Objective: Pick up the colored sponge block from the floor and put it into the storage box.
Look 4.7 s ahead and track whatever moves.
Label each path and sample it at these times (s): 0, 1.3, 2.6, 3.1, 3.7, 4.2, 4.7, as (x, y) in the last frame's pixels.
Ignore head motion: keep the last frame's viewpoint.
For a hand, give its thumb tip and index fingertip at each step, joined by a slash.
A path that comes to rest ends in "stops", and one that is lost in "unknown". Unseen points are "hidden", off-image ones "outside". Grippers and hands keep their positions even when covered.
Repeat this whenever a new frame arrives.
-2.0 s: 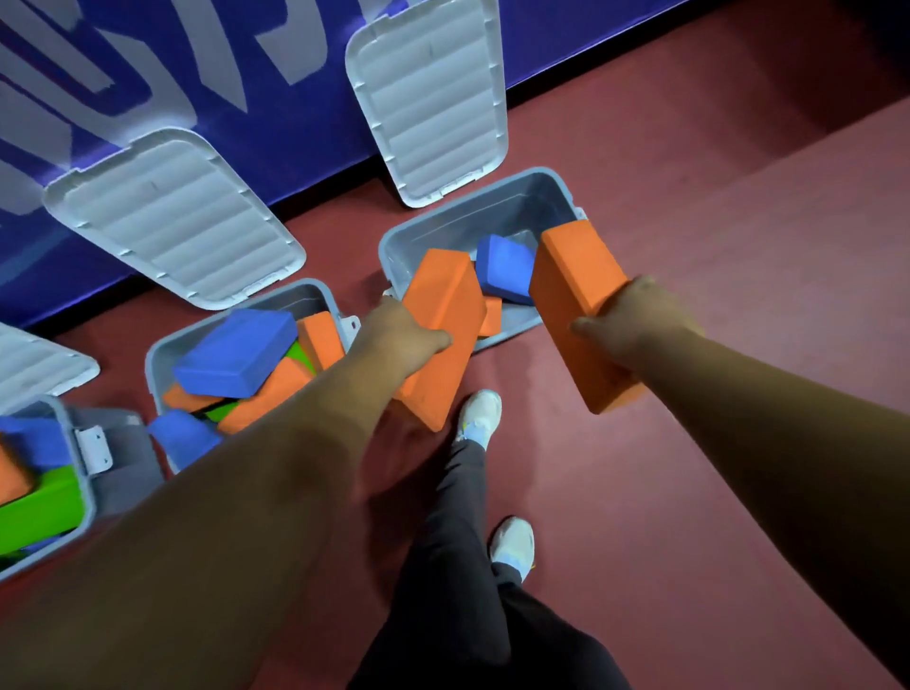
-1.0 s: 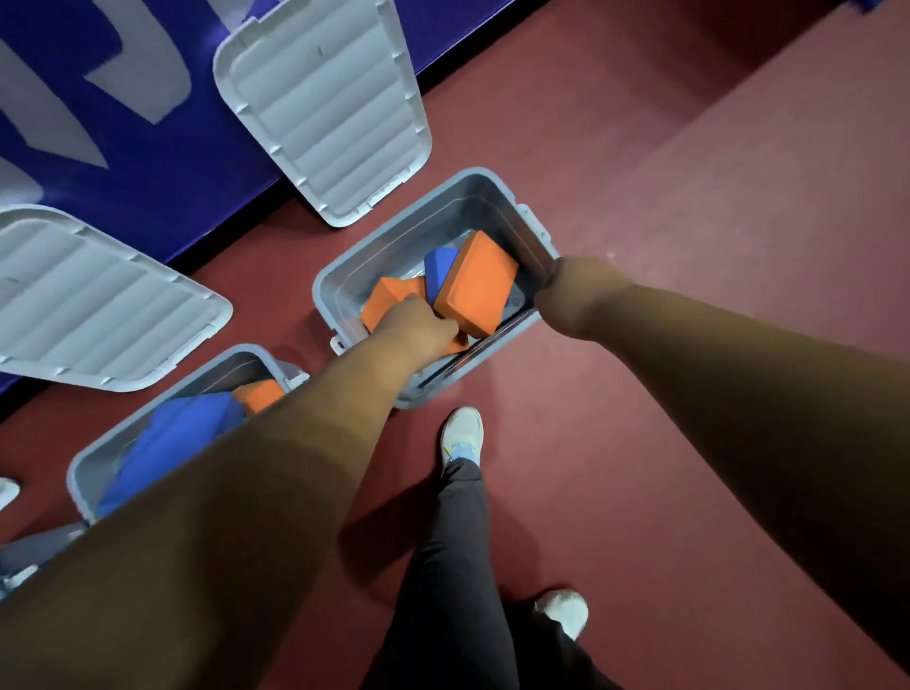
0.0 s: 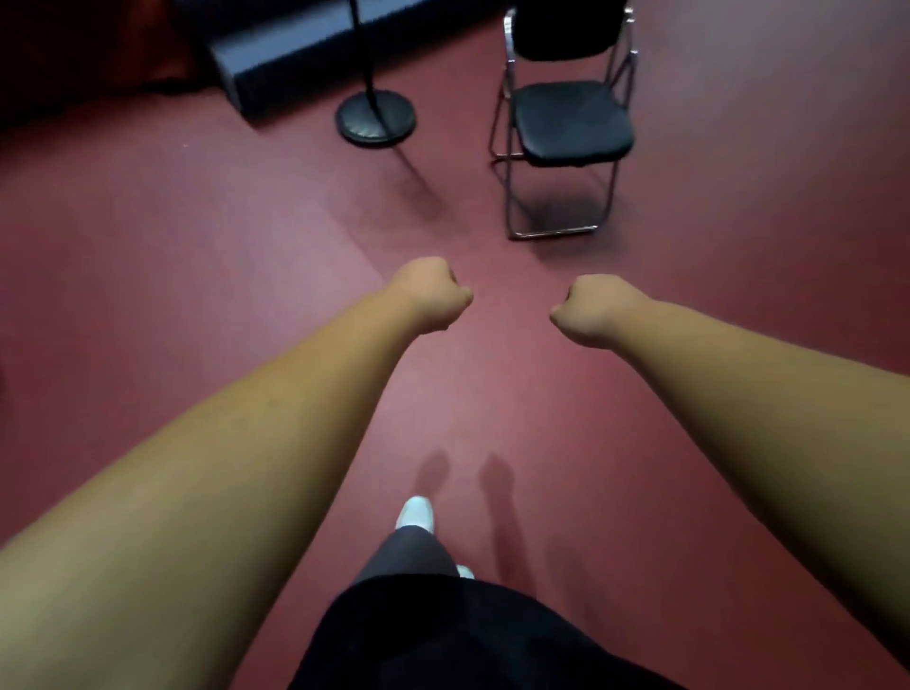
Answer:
left hand: (453, 298)/(451, 320) outside outside outside outside outside outside
right hand: (561, 309)/(580, 319) outside outside outside outside outside outside

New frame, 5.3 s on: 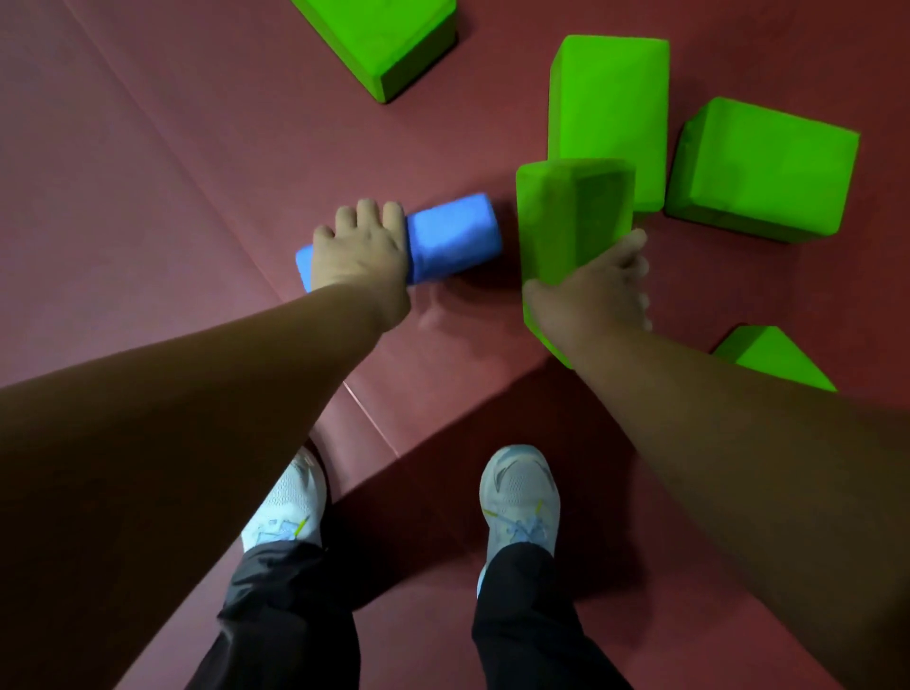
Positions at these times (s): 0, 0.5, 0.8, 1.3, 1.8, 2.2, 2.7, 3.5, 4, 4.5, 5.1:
blue sponge block: (405, 245) (376, 251) (302, 199) hidden hidden hidden hidden hidden hidden outside outside
green sponge block: (573, 249) (563, 252) (676, 174) hidden hidden hidden hidden hidden hidden hidden outside
left hand: (391, 288)/(381, 225) (344, 281)/(354, 219) (171, 241)/(206, 83) unknown
right hand: (537, 282)/(644, 236) (570, 308)/(620, 243) (747, 226)/(810, 48) unknown

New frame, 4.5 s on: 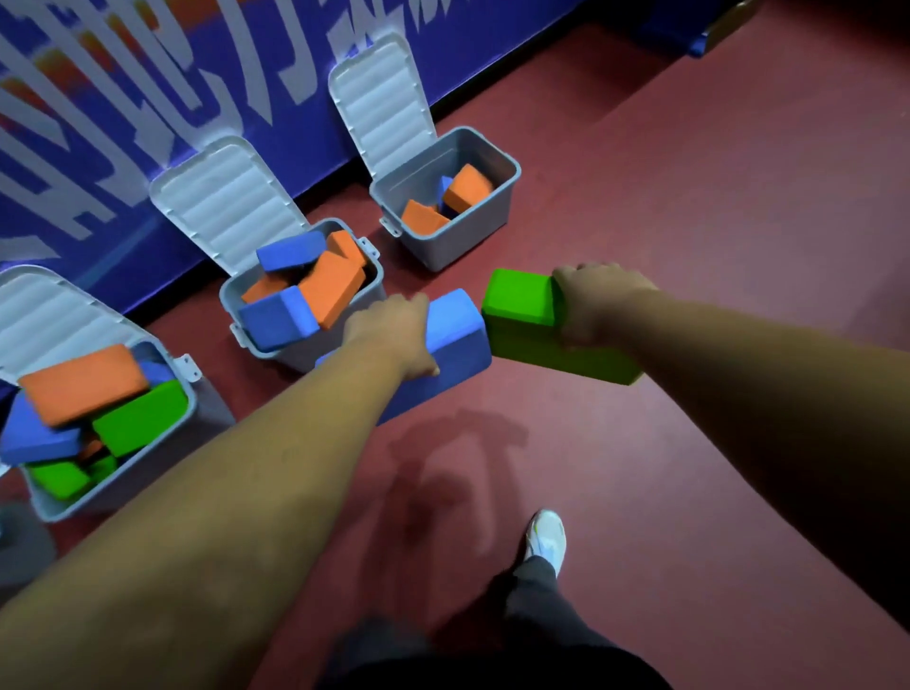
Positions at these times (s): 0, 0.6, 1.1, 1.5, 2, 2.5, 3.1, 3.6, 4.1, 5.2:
blue sponge block: (419, 356) (418, 245) (413, 223) (420, 190) (423, 194) (423, 194) hidden hidden hidden hidden
green sponge block: (560, 326) (505, 214) (483, 188) (478, 150) (459, 150) (459, 150) hidden hidden hidden hidden
left hand: (441, 372)/(419, 318) (404, 189)/(384, 159) (406, 142)/(380, 131) (421, 120)/(398, 114) (439, 126)/(427, 131) (438, 3)/(428, 10) (623, 113)/(631, 117) outside unknown
right hand: (561, 342)/(560, 291) (469, 157)/(485, 134) (446, 120)/(471, 109) (451, 90)/(472, 81) (465, 94)/(475, 102) outside/(486, 8) (655, 155)/(657, 168) outside unknown

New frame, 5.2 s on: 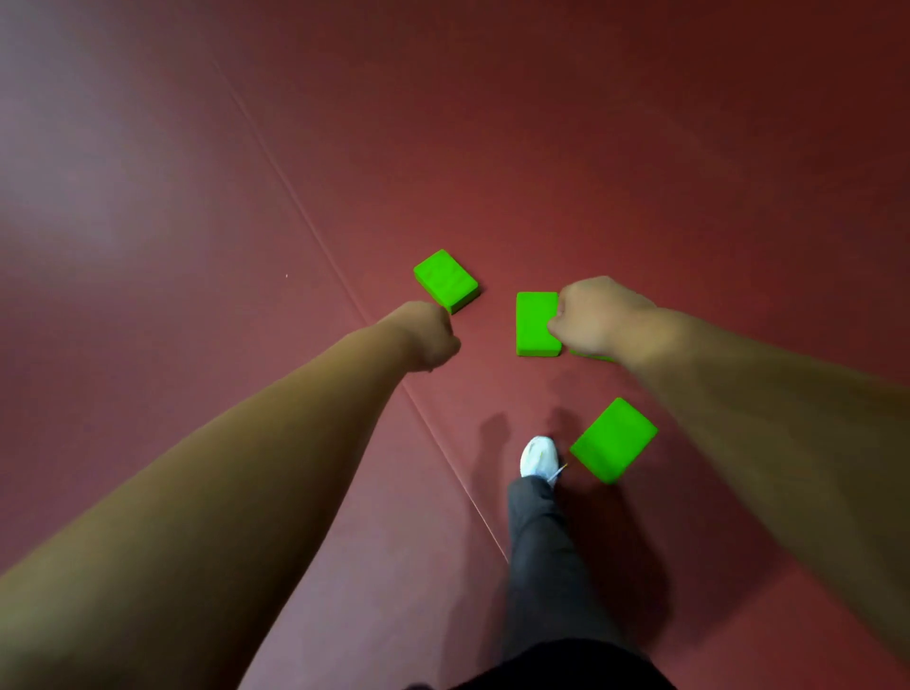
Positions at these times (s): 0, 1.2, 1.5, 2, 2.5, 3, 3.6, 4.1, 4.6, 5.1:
green sponge block: (537, 323) (537, 317) (537, 308) (507, 285) (509, 284) (512, 297) (565, 191) outside outside hidden
green sponge block: (446, 280) (446, 280) (446, 280) (447, 277) (445, 278) (430, 289) (481, 238) (565, 30) outside outside
left hand: (445, 341)/(438, 354) (519, 329)/(515, 331) (510, 326)/(513, 325) (454, 292)/(448, 302) (463, 290)/(448, 299) (442, 298)/(419, 301) (479, 235)/(458, 215) outside outside outside
right hand: (554, 325)/(572, 328) (545, 322)/(558, 330) (533, 309)/(559, 316) (508, 295)/(516, 279) (510, 293)/(517, 275) (515, 304)/(520, 286) (574, 198)/(574, 171) outside outside unknown

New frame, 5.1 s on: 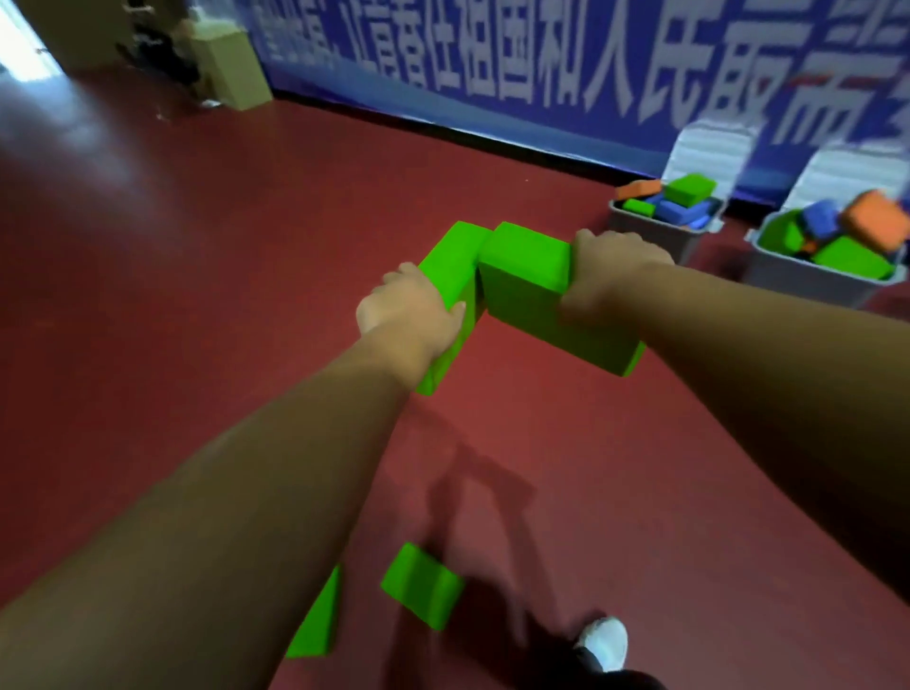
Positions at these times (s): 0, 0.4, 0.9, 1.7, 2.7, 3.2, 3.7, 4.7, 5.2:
green sponge block: (560, 297) (859, 211) outside outside outside outside outside outside hidden
green sponge block: (449, 299) (730, 209) outside outside outside outside outside outside hidden
left hand: (462, 301)/(404, 281) (732, 216)/(680, 191) outside outside outside outside outside outside outside
right hand: (561, 305)/(583, 263) (848, 228)/(878, 197) outside outside outside outside outside outside outside

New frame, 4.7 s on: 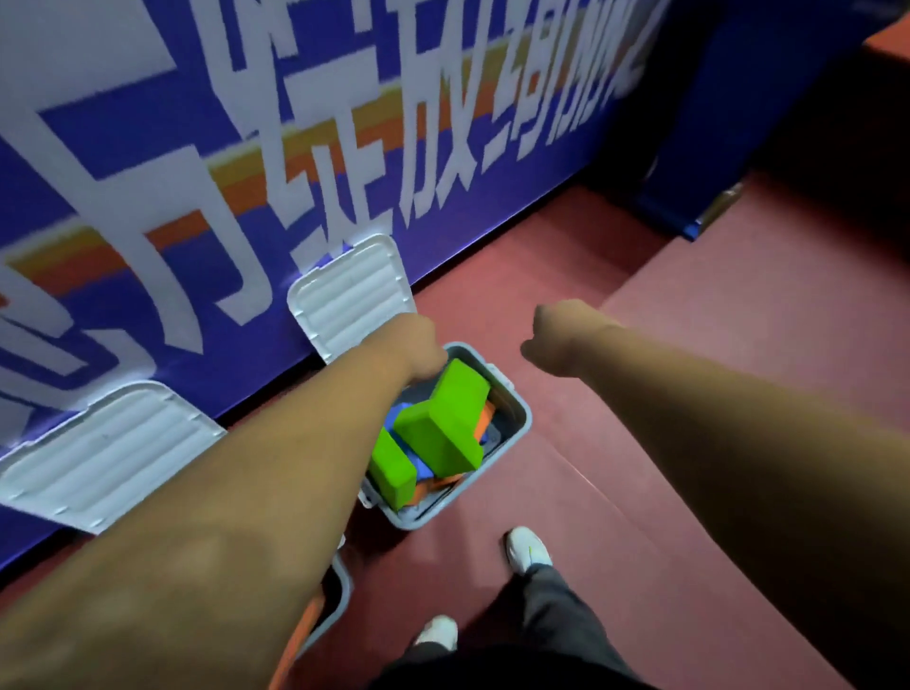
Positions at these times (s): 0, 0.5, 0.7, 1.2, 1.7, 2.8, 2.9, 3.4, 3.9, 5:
left hand: (436, 350)/(422, 352) (730, 541)/(703, 522) outside unknown
right hand: (529, 341)/(547, 339) outside outside unknown

